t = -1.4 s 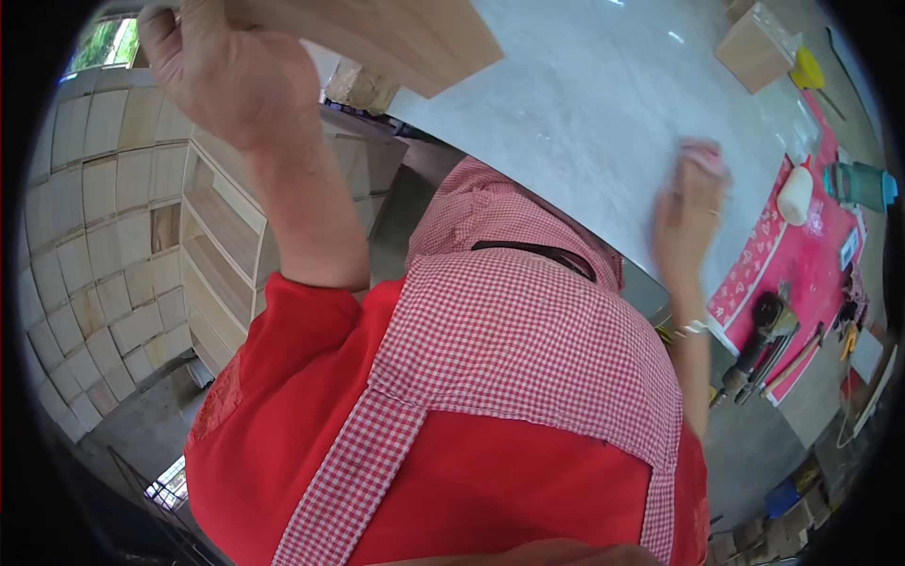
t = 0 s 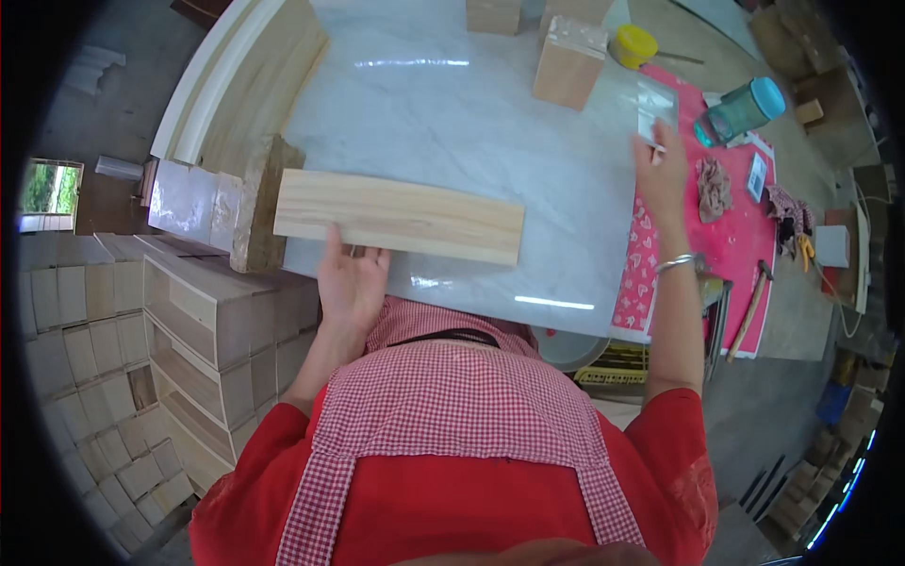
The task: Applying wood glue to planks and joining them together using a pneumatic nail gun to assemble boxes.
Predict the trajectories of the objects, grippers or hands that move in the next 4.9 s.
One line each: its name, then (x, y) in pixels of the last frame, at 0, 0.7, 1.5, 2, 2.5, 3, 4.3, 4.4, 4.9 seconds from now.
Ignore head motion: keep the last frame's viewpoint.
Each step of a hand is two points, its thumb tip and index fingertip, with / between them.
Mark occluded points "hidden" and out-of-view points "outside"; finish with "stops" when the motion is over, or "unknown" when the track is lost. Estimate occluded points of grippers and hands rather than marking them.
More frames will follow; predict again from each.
long light wooden plank: (399, 215) (398, 217) (395, 218) (414, 206) (414, 206) (413, 207) (411, 204) stops
small wooden end panel: hidden (582, 151) (528, 226) (529, 228) (529, 229) (533, 231) (530, 234) (534, 233) hidden
left hand: (328, 227)/(348, 206) (451, 286)/(452, 253) (498, 277)/(521, 195) (512, 266)/(537, 186) (512, 267)/(537, 187) (514, 269)/(538, 186) (511, 264)/(536, 187) (513, 264)/(537, 186) (525, 259)/(544, 185)
right hand: (632, 136)/(660, 120) (561, 162)/(593, 153) (513, 245)/(545, 202) (505, 242)/(540, 201) (505, 245)/(539, 202) (507, 248)/(554, 197) (499, 267)/(553, 208) (491, 287)/(542, 225) (682, 303)/(704, 301)

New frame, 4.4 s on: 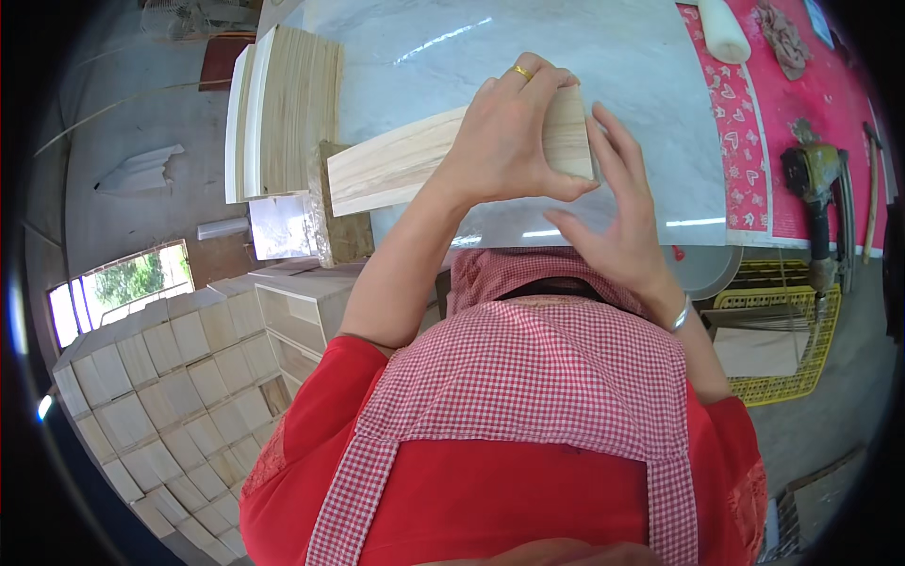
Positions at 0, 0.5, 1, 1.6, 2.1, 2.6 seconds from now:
pneumatic nail gun: (819, 200) (819, 200) (839, 179) (695, 175) (684, 161) (685, 155)
left hand: (580, 179)/(567, 84) (590, 168)/(574, 79) (606, 172)/(586, 72) (599, 174)/(573, 92) (599, 174)/(574, 97) unknown
right hand: (563, 211)/(587, 122) (797, 185)/(820, 177) (827, 189)/(842, 184) (746, 224)/(744, 142) (745, 209)/(738, 134) (744, 207)/(734, 135)

